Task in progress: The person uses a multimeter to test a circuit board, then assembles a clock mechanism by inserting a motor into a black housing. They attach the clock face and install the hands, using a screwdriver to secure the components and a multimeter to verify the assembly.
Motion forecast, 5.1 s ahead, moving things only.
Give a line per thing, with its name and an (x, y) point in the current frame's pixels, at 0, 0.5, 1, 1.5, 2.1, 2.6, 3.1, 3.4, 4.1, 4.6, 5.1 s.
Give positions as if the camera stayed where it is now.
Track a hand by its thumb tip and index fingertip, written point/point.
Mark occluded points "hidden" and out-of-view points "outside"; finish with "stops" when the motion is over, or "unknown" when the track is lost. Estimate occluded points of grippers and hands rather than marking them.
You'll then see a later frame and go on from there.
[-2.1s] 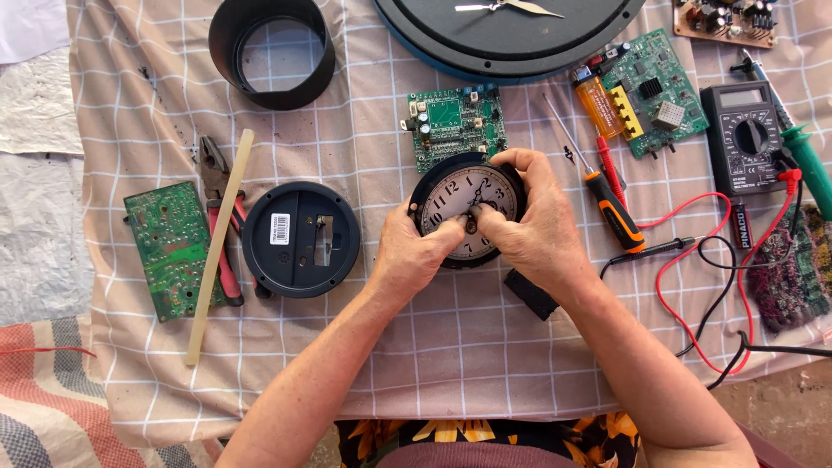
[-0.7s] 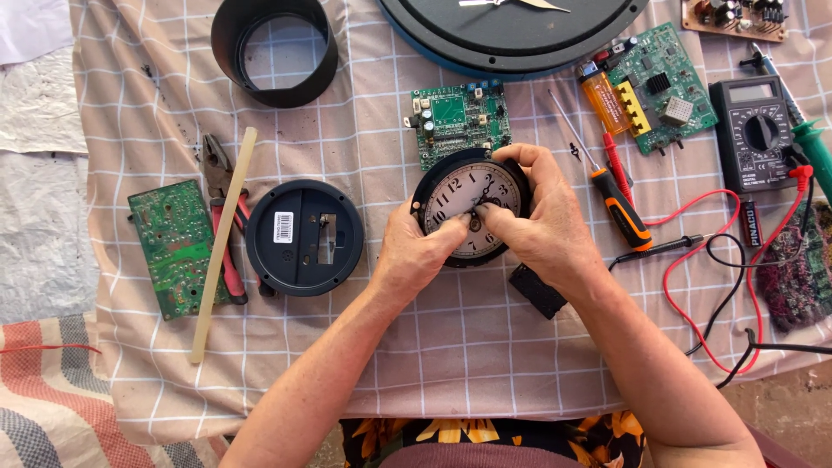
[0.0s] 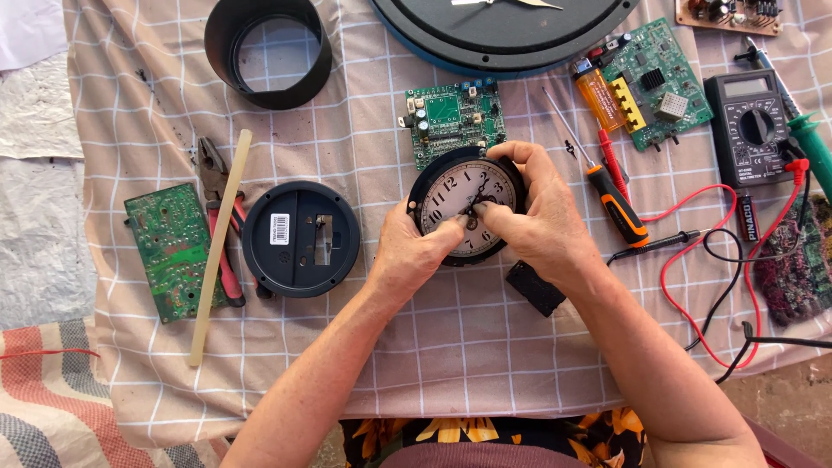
small round clock with black rim: (468, 207) (469, 207) (468, 206) (411, 173) (386, 163) (405, 170) (408, 175) (376, 160) (394, 166) (398, 170) (412, 174)
left hand: (467, 216)/(462, 197) (465, 216)/(461, 196) (463, 216)/(461, 195) (396, 187)/(393, 174) (368, 178)/(365, 163) (385, 179)/(385, 166) (387, 185)/(384, 164) (356, 175)/(354, 153) (369, 178)/(375, 163) (376, 168)/(386, 160) (394, 171)/(403, 175)
right hand: (483, 205)/(494, 153) (487, 208)/(497, 149) (485, 205)/(493, 153) (547, 132)/(556, 115) (512, 156)/(512, 140) (540, 177)/(540, 170) (508, 210)/(516, 200) (489, 166)/(506, 137) (482, 174)/(475, 142) (491, 166)/(495, 138) (498, 156)/(500, 145)

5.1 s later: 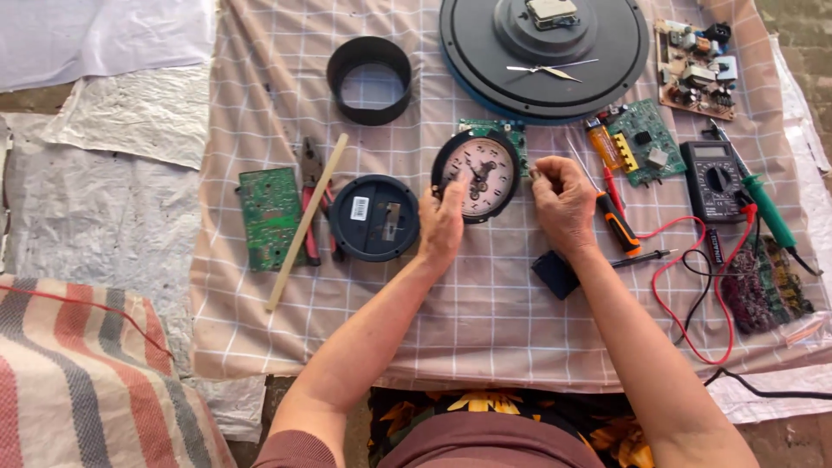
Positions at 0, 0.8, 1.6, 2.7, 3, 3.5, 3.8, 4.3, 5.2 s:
small round clock with black rim: (476, 175) (466, 179) (491, 193) (475, 189) stops
small black clock motor box: (554, 274) (554, 274) (554, 274) (554, 274) (554, 274) (544, 270) (539, 273) (544, 221) (544, 222)
left hand: (465, 170)/(467, 177) (458, 179)/(455, 184) (484, 186)/(471, 180) (465, 186)/(458, 181) stops
right hand: (536, 173)/(539, 164) (528, 179)/(525, 167) (555, 181)/(553, 169) (545, 174)/(544, 166) (564, 167)/(562, 157) (548, 282)/(560, 246) (545, 280)/(552, 244) (551, 222)/(568, 194) (627, 220)/(640, 204)

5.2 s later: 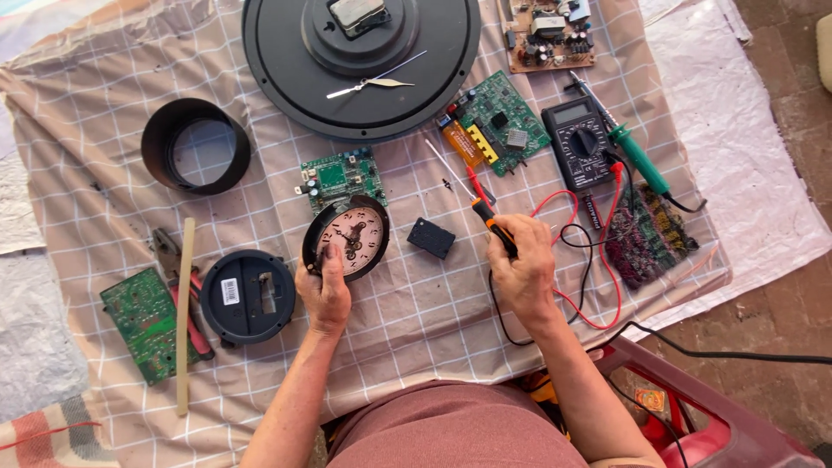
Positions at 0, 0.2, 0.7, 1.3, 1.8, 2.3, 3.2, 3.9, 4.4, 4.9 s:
small round clock with black rim: (346, 239) (346, 238) (347, 237) (346, 239) (347, 238) (346, 239) (342, 243) (336, 243) (339, 242) (328, 241)
orange and black screwdriver: (482, 211) (533, 195) (558, 181) (561, 188) stops
red multimeter probe: (478, 189) (478, 189) (478, 189) (478, 193) (468, 202) (463, 213) (451, 245) stops
black multimeter probe: (512, 255) (510, 256) (524, 246) hidden hidden (542, 236) stops
left hand: (331, 246)/(328, 237) (332, 246)/(328, 236) (331, 246)/(329, 236) (329, 246)/(328, 238) (329, 249)/(331, 243) (329, 249)/(331, 244) (323, 251)/(322, 236) (319, 252)/(318, 234) (323, 249)/(320, 234) (309, 250)/(313, 242)
right hand: (493, 233)/(498, 217) (535, 219)/(545, 206) (558, 200)/(570, 191) (481, 216)/(485, 206) (484, 222)/(480, 215) (457, 153)/(464, 136) (419, 117)/(459, 97) (406, 110)/(450, 86) (405, 111)/(453, 86) (410, 121)/(446, 95)

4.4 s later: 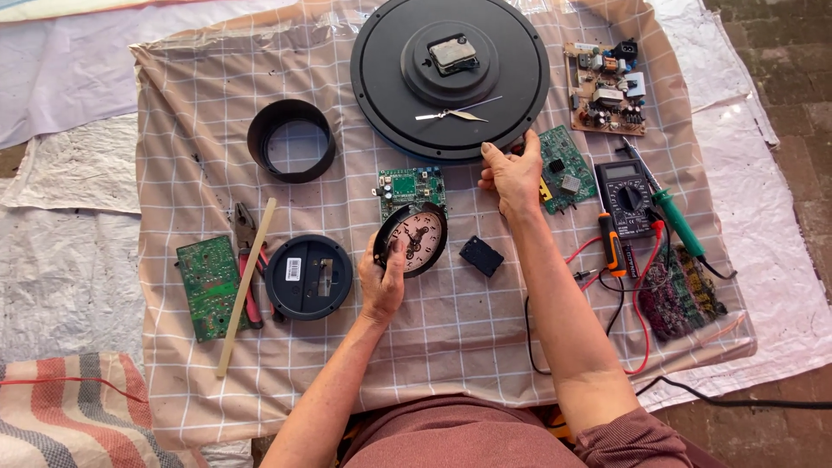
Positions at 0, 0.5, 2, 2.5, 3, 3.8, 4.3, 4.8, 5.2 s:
small round clock with black rim: (411, 241) (399, 238) (426, 238) stops
left hand: (396, 243)/(395, 230) (383, 242)/(385, 237) (409, 232)/(416, 232) (408, 230)/(414, 231) (405, 231)/(410, 231) (409, 232)/(414, 233) (406, 233)/(411, 233) (410, 235)/(415, 231) (414, 236)/(419, 232)
right hand: (484, 142)/(526, 130) (489, 151)/(522, 136) (531, 161)/(526, 157) (542, 184)/(542, 185) (516, 239)/(524, 235) (527, 221)/(533, 222) (522, 205)/(532, 199) (525, 203)/(535, 195) (520, 200)/(524, 201)

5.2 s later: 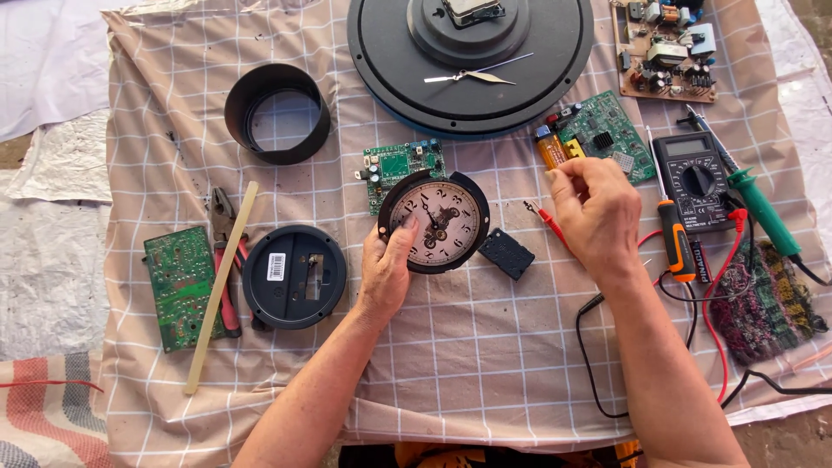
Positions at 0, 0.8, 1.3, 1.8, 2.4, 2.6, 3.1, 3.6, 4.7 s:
small round clock with black rim: (433, 222) (440, 228) (456, 241) (457, 242) stops
left hand: (416, 219)/(422, 214) (441, 238)/(430, 218) (451, 254)/(442, 222) (450, 257)/(448, 226) (451, 255)/(451, 232) (452, 255)/(450, 232) (453, 254)/(450, 234) (452, 252)/(451, 230) (453, 255)/(453, 228)
right hand: (553, 173)/(558, 174) (476, 226)/(502, 176) (472, 251)/(488, 187) (468, 252)/(481, 199) (472, 250)/(483, 204) (472, 251)/(483, 205) (472, 253)/(484, 211) (473, 248)/(486, 207) (475, 255)/(486, 210)

